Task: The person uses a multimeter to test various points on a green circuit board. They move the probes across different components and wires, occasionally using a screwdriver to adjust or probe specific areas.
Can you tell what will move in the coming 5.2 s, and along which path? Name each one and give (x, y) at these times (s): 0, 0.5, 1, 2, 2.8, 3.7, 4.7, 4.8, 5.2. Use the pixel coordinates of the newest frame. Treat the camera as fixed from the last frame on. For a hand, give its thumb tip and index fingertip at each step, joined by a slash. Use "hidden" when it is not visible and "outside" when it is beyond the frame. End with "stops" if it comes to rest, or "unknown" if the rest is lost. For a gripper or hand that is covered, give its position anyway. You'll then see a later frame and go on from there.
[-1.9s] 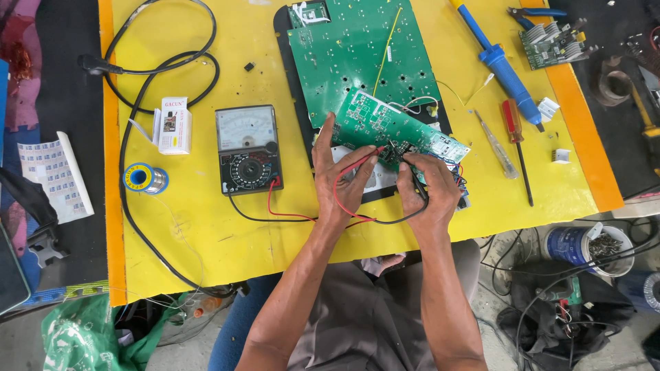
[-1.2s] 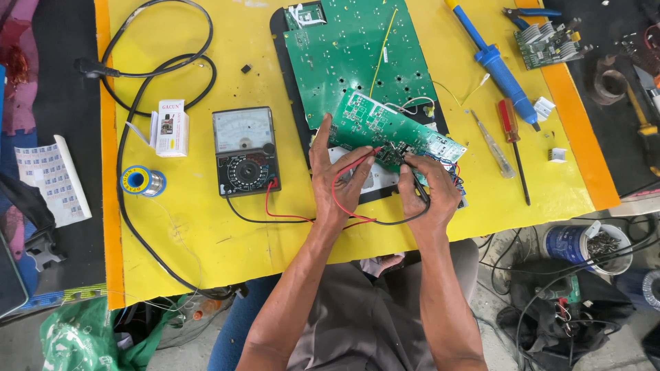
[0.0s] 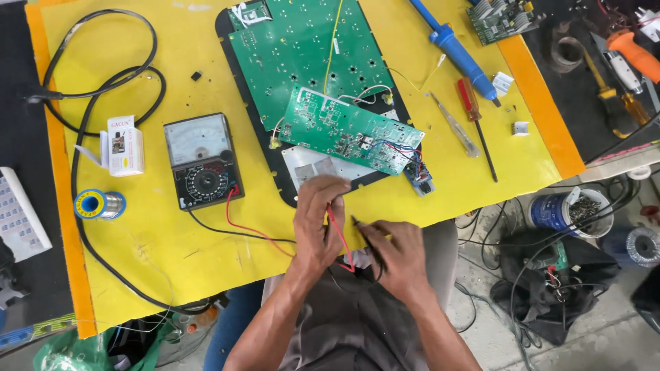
red multimeter probe: (331, 213) (397, 221) (357, 199) (346, 196) stops
small blue circuit module: (420, 178) (420, 178) (396, 186) (375, 187) stops
clear tester screwdriver: (456, 126) (456, 126) (456, 126) (439, 223) (439, 227) (442, 233) stops
left hand: (337, 197)/(351, 190) (417, 212)/(405, 194) (373, 186)/(386, 170) (355, 174)/(375, 171) (356, 174)/(374, 170) (355, 172)/(363, 180) stops
right hand: (364, 240)/(360, 227) (416, 203)/(435, 204) (456, 202)/(456, 193) (478, 243)/(477, 235) (475, 246)/(477, 243) (469, 263)/(474, 248) (469, 260)/(474, 248) (468, 262)/(473, 250) (461, 256)/(462, 252)

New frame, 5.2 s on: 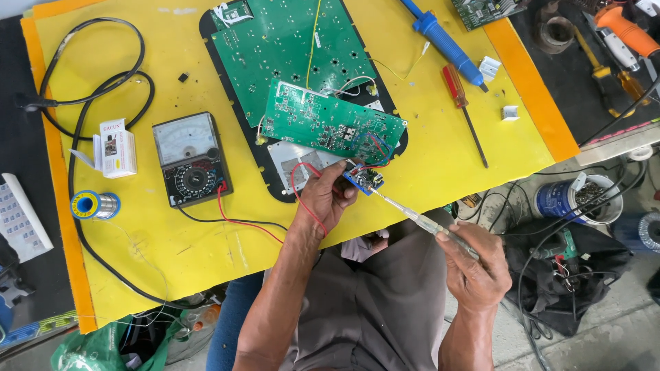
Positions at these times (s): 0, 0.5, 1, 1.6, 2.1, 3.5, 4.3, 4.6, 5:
red multimeter probe: (335, 189) (336, 188) (336, 189) (336, 189) (337, 189) (333, 179) (379, 210) (293, 230) (273, 270)
small blue circuit module: (364, 178) (365, 178) (365, 178) (365, 178) (366, 180) (390, 177) (419, 150) stops
clear tester screwdriver: (424, 222) (423, 223) (422, 222) (422, 222) (424, 221) (471, 151) (449, 113) stops
left hand: (342, 162)/(351, 166) (343, 162)/(348, 170) (343, 162)/(348, 169) (343, 162)/(353, 166) (344, 163)/(352, 168) (370, 179)/(375, 166) (397, 194)/(401, 170) (315, 197)/(330, 179) (301, 233)/(314, 207)
right hand: (443, 240)/(441, 236) (444, 240)/(438, 241) (441, 244)/(440, 238) (442, 248)/(443, 237) (443, 242)/(444, 237) (491, 171)/(495, 160) (441, 157)/(451, 143) (353, 252)/(358, 260) (303, 268)/(309, 267)

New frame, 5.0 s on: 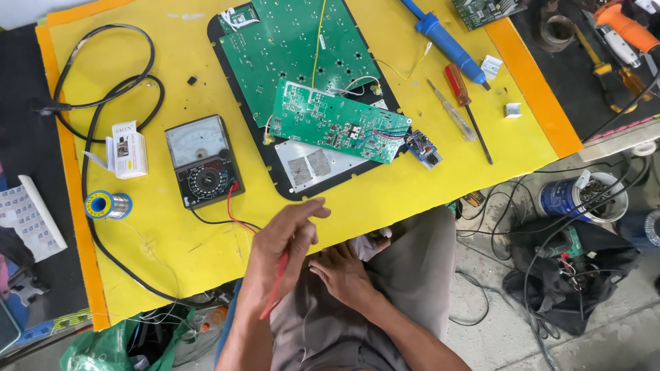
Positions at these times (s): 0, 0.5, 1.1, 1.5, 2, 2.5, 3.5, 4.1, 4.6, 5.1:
red multimeter probe: (283, 264) (311, 278) (338, 181) (339, 187) (366, 185) (357, 177) (361, 177) (360, 177) (361, 178) (365, 195)
black multimeter probe: hidden (355, 254) (410, 192) (406, 176) (401, 182) (399, 183) (395, 182) (393, 180) (394, 181) (393, 203)
left hand: (309, 229)/(321, 203) (335, 258)/(338, 253) (339, 164)/(347, 177) (368, 170)/(361, 170) (381, 172)/(372, 168) (377, 169)/(375, 161) (374, 166)/(375, 160) (375, 166)/(375, 160) (375, 166)/(375, 159) (377, 195)/(379, 180)
right hand: (310, 267)/(315, 266) (352, 256)/(352, 246) (392, 197)/(401, 170) (400, 178)/(408, 160) (394, 177)/(398, 166) (392, 180)/(400, 169) (389, 177)/(392, 169) (388, 176)/(391, 170) (390, 178)/(392, 169) (377, 191)/(380, 181)

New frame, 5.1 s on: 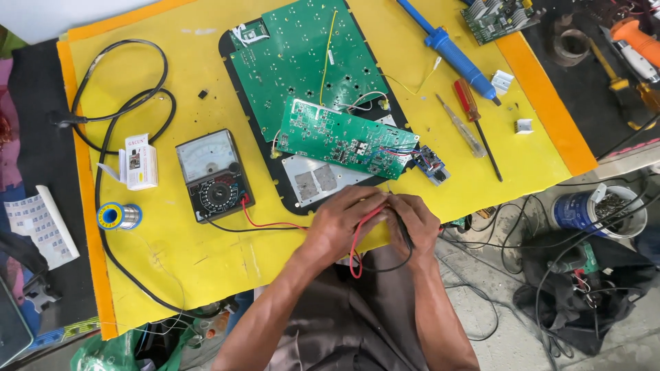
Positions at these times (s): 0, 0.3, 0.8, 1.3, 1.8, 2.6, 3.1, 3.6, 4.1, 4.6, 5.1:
red multimeter probe: (372, 213) (332, 211) (319, 213) (325, 208) (333, 204) (328, 199) (342, 206) (343, 199) (343, 198) stops
black multimeter probe: (400, 222) (381, 224) (348, 228) (354, 225) (361, 222) (414, 183) stops
left hand: (384, 214)/(387, 199) (415, 308)/(422, 276) (438, 367)/(488, 364) outside outside (340, 196)/(343, 180) (354, 201)/(356, 182) (356, 194)/(356, 175) (355, 191)/(355, 172) stops
right hand: (385, 208)/(387, 199) (344, 216)/(344, 210) (327, 218)/(326, 211) (332, 214)/(331, 207) (338, 211)/(335, 201) (405, 171)/(416, 158) (404, 164)/(408, 155) stops

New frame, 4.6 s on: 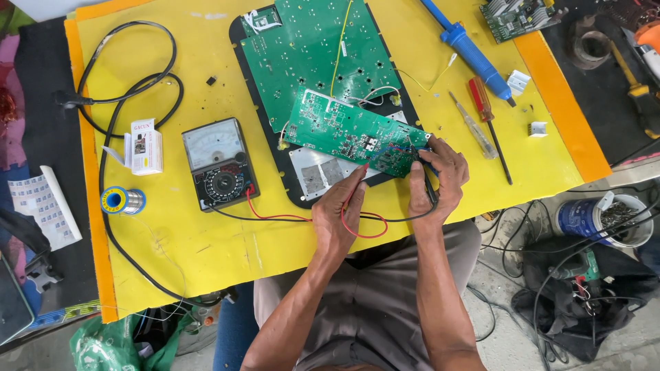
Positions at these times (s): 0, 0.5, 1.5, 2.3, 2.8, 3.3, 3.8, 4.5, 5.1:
red multimeter probe: (354, 192) (353, 190) (354, 192) (354, 191) (354, 188) (356, 180) (365, 172) (361, 179) (353, 149)
left hand: (364, 186)/(365, 166) (363, 185)/(364, 166) (364, 188)/(367, 171) (363, 186)/(366, 169) (363, 184)/(366, 166) (366, 180)/(369, 161) (373, 176)/(374, 155) (372, 181)/(376, 162) (363, 148)/(370, 133)

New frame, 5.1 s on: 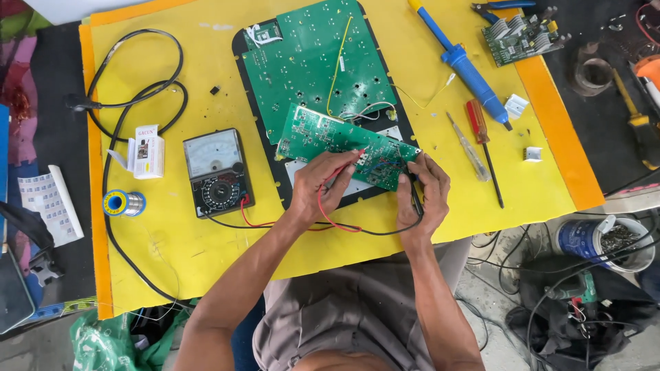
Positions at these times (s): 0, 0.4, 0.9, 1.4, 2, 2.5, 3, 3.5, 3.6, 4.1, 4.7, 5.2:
red multimeter probe: (341, 169) (347, 155) (356, 159) (353, 168) (369, 177) (369, 166) (367, 166) (367, 168) (368, 166) (355, 176) (346, 176) (343, 176)
black multimeter probe: (414, 192) (418, 169) (421, 170) (423, 167) (422, 171) (418, 185) (422, 174) (426, 169) stops
left hand: (352, 168)/(358, 155) (356, 152)/(364, 141) (362, 159)/(370, 145) (359, 167)/(365, 156) (375, 178)/(384, 170) (374, 166)/(384, 151) (373, 167)/(380, 153) (373, 169)/(380, 156) (372, 170)/(379, 155) (366, 171)/(373, 164) (358, 171)/(367, 167) (355, 172)/(362, 167)
right hand: (402, 177)/(411, 167) (405, 154)/(412, 145) (406, 155)/(412, 146) (409, 154)/(414, 144) (409, 155)/(414, 143) (407, 168)/(410, 162) (408, 157)/(410, 148) (418, 158)/(426, 148) (409, 152)/(422, 140) (407, 152)/(411, 141) stops

